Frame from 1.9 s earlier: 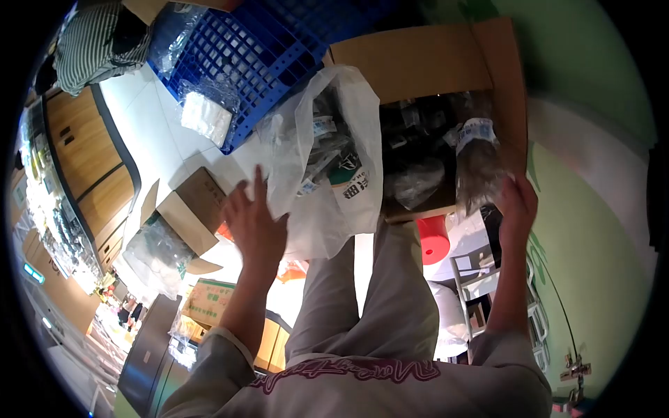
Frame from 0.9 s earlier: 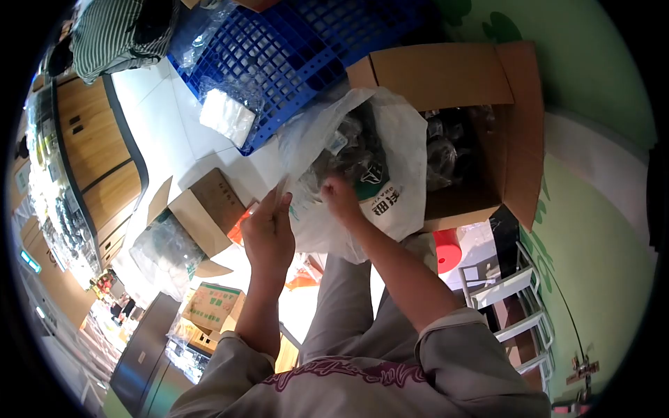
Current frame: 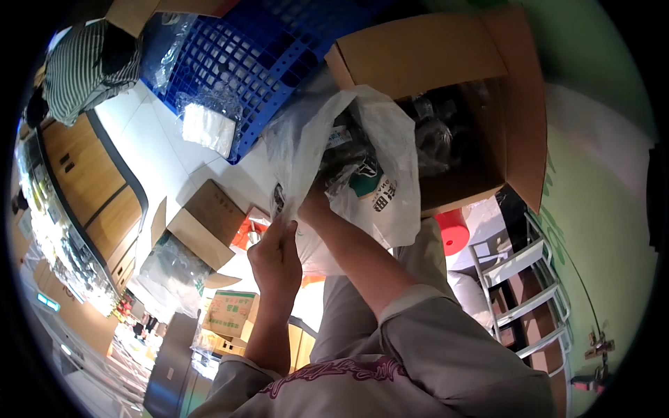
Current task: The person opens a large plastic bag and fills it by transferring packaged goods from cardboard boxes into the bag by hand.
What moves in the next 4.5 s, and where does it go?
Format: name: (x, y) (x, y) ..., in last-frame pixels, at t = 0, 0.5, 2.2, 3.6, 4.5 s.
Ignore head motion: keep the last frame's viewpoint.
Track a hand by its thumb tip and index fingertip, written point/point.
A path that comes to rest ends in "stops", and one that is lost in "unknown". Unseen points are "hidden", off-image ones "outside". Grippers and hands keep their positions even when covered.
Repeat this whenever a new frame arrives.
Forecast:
large white plastic bag with green print: (347, 172) (349, 176) hidden (329, 178) (337, 179)
right hand: (298, 198)/(302, 182) (462, 134)/(461, 150) unknown

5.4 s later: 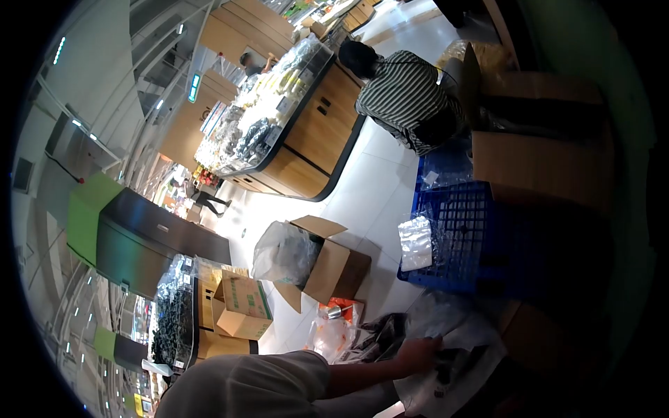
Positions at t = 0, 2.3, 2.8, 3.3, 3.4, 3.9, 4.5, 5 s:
large white plastic bag with green print: (450, 355) (447, 363) (449, 352) (446, 343) (451, 342) (455, 355) (462, 365) (464, 368)
clear packet of brown dried goods: hidden hidden (444, 371) (441, 361) (445, 361) (464, 360) stops
left hand: (434, 350)/(435, 342) (428, 329)/(429, 326) (435, 319)/(433, 319) (428, 344)/(435, 339) (432, 351)/(437, 348) (430, 341)/(432, 337) (435, 344)/(437, 340) (443, 347)/(443, 346)
right hand: (523, 384)/(526, 383) outside (448, 386)/(445, 390) (470, 332)/(474, 331) (465, 323)/(472, 320) (477, 378)/(469, 378) (484, 406)/(492, 403) (486, 411)/(489, 408)

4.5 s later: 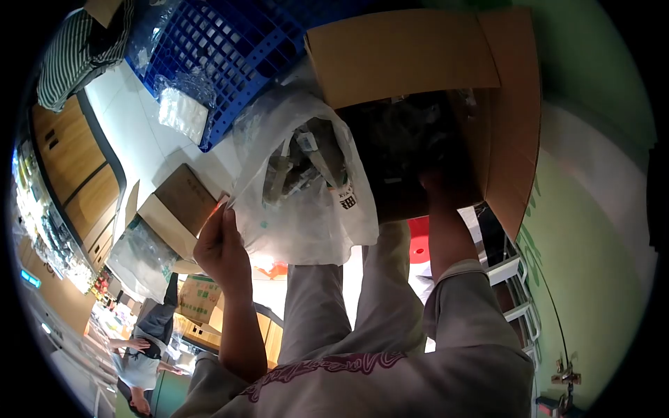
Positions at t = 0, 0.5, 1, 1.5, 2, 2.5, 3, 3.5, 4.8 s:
large white plastic bag with green print: (303, 183) (307, 186) (282, 202) (253, 193) (258, 184) (285, 171) (278, 180) (279, 190) (293, 185)
clear packet of brown dried goods: hidden hidden (438, 256) (332, 236) (308, 175) (332, 171) (324, 188) (332, 185) (335, 198)
left hand: (229, 211)/(228, 201) (237, 205)/(239, 202) (257, 223)/(238, 207) (274, 268)/(253, 238) (269, 272)/(248, 242) (308, 252)/(306, 252) (316, 274)/(324, 282) (296, 263)/(304, 268) (259, 217)/(255, 196)
right hand: (421, 158)/(426, 148) (429, 163)/(429, 158) (476, 292)/(481, 291) (349, 288)/(345, 283) (279, 250)/(278, 247) (297, 217)/(301, 218) (289, 246)/(290, 244) (360, 175)/(365, 191) (351, 211)/(356, 174)

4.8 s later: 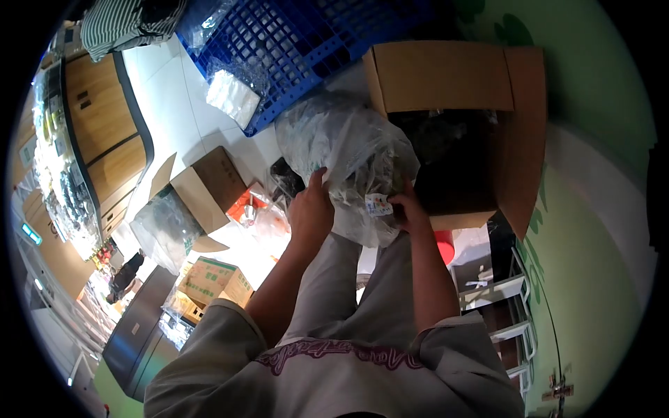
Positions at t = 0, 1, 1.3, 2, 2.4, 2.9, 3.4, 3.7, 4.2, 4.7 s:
large white plastic bag with green print: (350, 167) (305, 196) (267, 183) (271, 129) (256, 126) (259, 130) (262, 134) (267, 137) (306, 155) (335, 151)
clear packet of brown dried goods: (378, 186) (340, 199) hidden hidden hidden hidden hidden hidden hidden (365, 149)
left hand: (324, 186)/(322, 168) (226, 180)/(229, 176) (196, 190)/(200, 183) (190, 135)/(193, 137) (179, 125)/(185, 124) (189, 129)/(194, 130) (201, 115)/(206, 120) (205, 123)/(210, 128) (220, 102)/(222, 117) (250, 110)/(258, 121)
right hand: (392, 197)/(397, 170) (376, 211)/(380, 210) (280, 255)/(293, 256) (216, 152)/(224, 162) (362, 180)/(361, 180) (455, 162)/(451, 164) (442, 181)/(439, 184) (446, 176)/(445, 178) (441, 125)/(445, 120) (435, 130)/(433, 130)

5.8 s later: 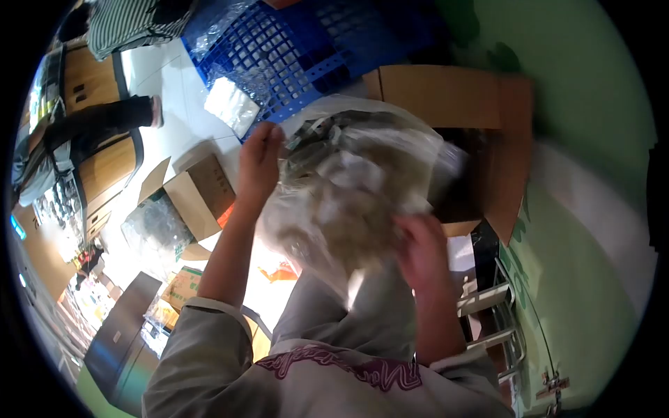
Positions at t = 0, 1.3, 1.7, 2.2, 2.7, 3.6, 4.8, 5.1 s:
large white plastic bag with green print: (345, 188) (349, 163) (341, 166) (334, 159) (331, 167) (270, 229) (280, 401) (242, 392)
clear packet of brown dried goods: (361, 209) (325, 151) (325, 151) hidden hidden hidden hidden hidden
clear packet of brown dried goods: hidden (465, 162) (505, 246) (319, 165) hidden hidden hidden hidden
left hand: (279, 130)/(279, 136) (286, 181)/(263, 161) (280, 225)/(254, 205) (276, 234)/(260, 210) (270, 236)/(271, 233) (195, 275)/(201, 271) outside (249, 417)/(253, 413)
right hand: (397, 219)/(398, 217) (469, 186)/(476, 182) (512, 298)/(513, 297) (302, 216)/(308, 228) (392, 169)/(432, 170) (345, 285)/(363, 289) outside outside

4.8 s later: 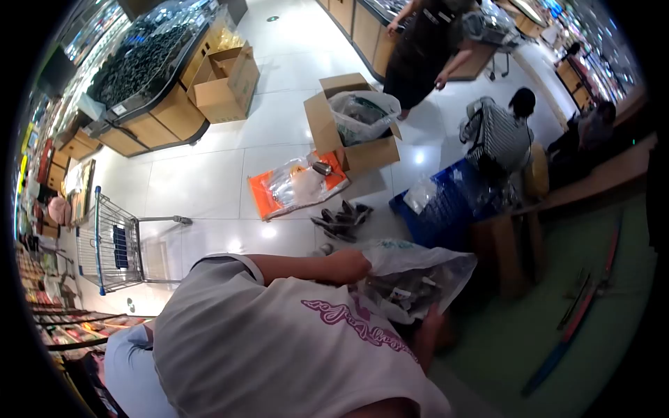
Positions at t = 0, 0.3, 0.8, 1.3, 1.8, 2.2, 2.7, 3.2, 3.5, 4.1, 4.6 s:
large white plastic bag with green print: (413, 280) (384, 243) (306, 173) (236, 169) (214, 138) (229, 106) (272, 8) (341, 18) (350, 41) (350, 45) (326, 52)
left hand: (362, 273)/(355, 271) (320, 228)/(315, 229) (228, 183)/(230, 199) (166, 178)/(170, 189) (157, 139)/(158, 149) (178, 95)/(177, 105) outside (310, 4)/(304, 11) (316, 24)/(310, 30) (328, 29)/(320, 34) (305, 45)/(299, 49)
right hand: (435, 300)/(430, 298) (418, 273)/(412, 277) (363, 186)/(360, 203) (271, 182)/(280, 199) (233, 150)/(234, 165) (250, 111)/(249, 124) (320, 9)/(319, 17) (369, 21)/(366, 29) (367, 47)/(365, 56) (371, 51)/(366, 57) (337, 51)/(334, 59)

